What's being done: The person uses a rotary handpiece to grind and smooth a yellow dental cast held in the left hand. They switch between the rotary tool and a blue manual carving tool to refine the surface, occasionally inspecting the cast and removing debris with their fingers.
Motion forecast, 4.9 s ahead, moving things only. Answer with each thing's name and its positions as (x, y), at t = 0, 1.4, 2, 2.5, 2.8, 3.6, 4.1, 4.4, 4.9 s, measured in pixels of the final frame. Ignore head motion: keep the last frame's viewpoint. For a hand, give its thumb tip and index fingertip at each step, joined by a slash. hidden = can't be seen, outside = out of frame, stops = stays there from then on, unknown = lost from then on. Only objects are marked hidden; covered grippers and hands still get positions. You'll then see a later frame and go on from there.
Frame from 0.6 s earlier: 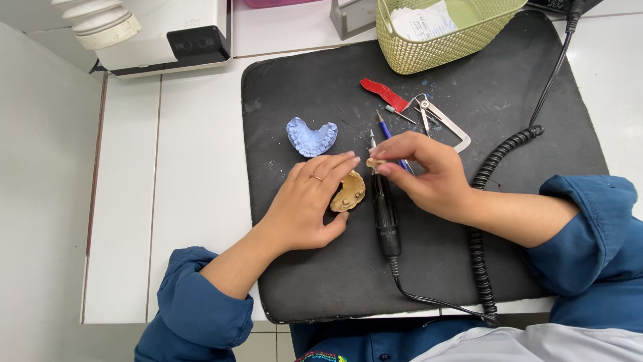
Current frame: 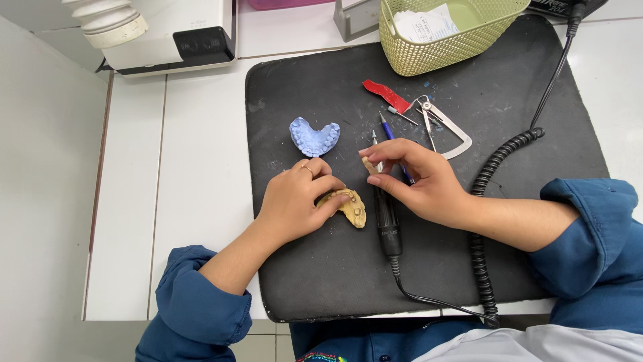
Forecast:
yellow dental cast: (348, 204) (357, 188) (360, 199) (358, 205) (358, 207) stops
small tooth-colored dental bridge: (369, 165) (361, 188) (358, 203) (358, 196) (358, 196) (348, 195) stops
left hand: (347, 197)/(338, 188) (344, 196)/(340, 182) (359, 214)/(352, 193) (353, 202)/(354, 189) (354, 200)/(353, 188) (353, 198)/(353, 185) (351, 198)/(350, 186) stops
right hand: (376, 182)/(373, 159) (368, 201)/(367, 167) (372, 211)/(367, 184) (369, 209)/(363, 181) (367, 209)/(360, 182) (371, 193)/(356, 180) stops

